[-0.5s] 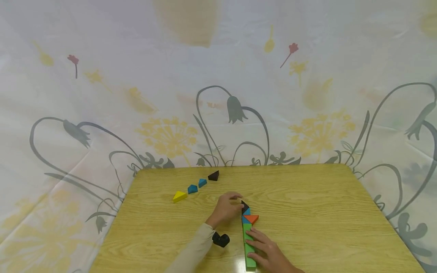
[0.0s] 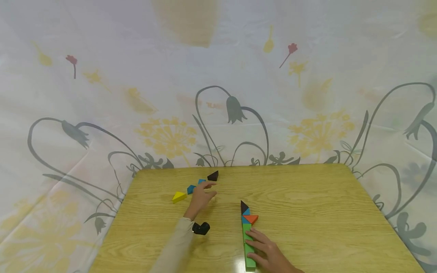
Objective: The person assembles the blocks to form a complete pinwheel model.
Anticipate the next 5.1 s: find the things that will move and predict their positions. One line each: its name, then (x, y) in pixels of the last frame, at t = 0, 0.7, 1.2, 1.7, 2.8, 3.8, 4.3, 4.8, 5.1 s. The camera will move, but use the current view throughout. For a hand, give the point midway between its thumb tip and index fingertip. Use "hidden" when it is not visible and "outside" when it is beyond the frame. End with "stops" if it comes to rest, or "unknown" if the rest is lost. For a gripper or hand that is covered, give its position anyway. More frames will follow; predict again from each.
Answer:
blue triangle block: (190, 189) (190, 189) (194, 189) (194, 184) (208, 189) (222, 198) (227, 201) (232, 205) (235, 207)
left hand: (218, 187) (194, 184) (196, 189) (196, 183) (210, 187) (223, 194) (228, 197) (233, 200) (236, 202)

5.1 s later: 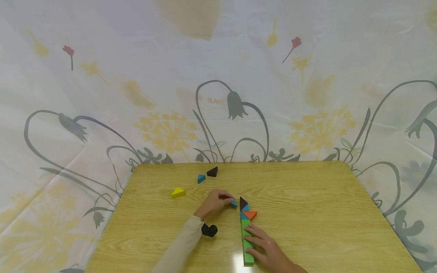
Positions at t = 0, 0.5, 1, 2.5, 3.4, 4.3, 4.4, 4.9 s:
yellow triangle block: (178, 193) (178, 193) (178, 193) (178, 193) hidden (182, 193) (183, 193) (192, 193)
left hand: (236, 198) (237, 199) (239, 201) (216, 185) (187, 184) (183, 192) (184, 192) (194, 192)

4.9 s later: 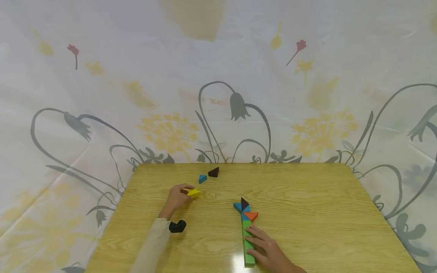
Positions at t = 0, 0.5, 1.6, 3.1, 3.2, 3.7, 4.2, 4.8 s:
yellow triangle block: (193, 193) (204, 196) (221, 202) (233, 208) stops
left hand: (196, 192) (206, 196) (223, 201) (234, 207) (235, 207) (237, 207) (233, 198) (220, 183)

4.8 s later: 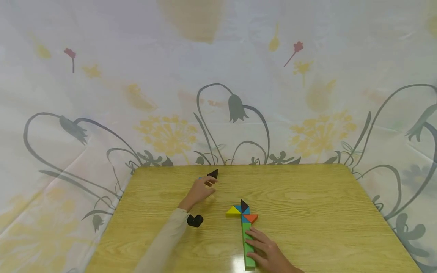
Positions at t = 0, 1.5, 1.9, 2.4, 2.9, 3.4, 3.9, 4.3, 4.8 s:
blue triangle block: hidden (202, 182) (202, 183) (206, 187) (212, 198) (217, 205) (222, 212) (226, 219) (231, 224)
left hand: (219, 185) (204, 181) (204, 182) (208, 187) (214, 197) (218, 206) (223, 211) (228, 218) (232, 225)

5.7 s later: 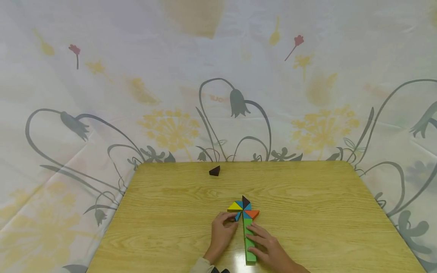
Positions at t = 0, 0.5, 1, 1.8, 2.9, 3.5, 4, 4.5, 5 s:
dark brown triangle block: (215, 171) (215, 171) (215, 171) (215, 171) (215, 171) (216, 173) (217, 176) (215, 181) (217, 183)
left hand: (240, 217) (240, 216) (239, 216) (222, 185) (219, 168) (219, 173) (221, 175) (221, 180) (218, 182)

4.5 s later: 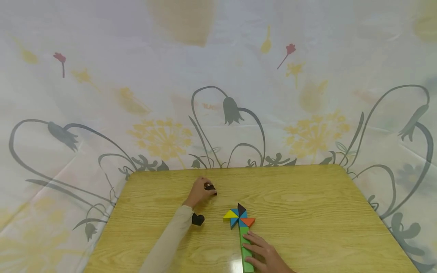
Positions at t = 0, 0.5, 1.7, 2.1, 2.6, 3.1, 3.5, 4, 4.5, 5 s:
dark brown triangle block: (210, 188) (213, 190) (212, 201) (214, 207) (220, 215) (226, 223) (231, 229) (234, 234) (234, 231) (236, 229)
left hand: (216, 187) (213, 189) (214, 202) (216, 208) (222, 216) (228, 223) (234, 230) (238, 237) (237, 233) (240, 230)

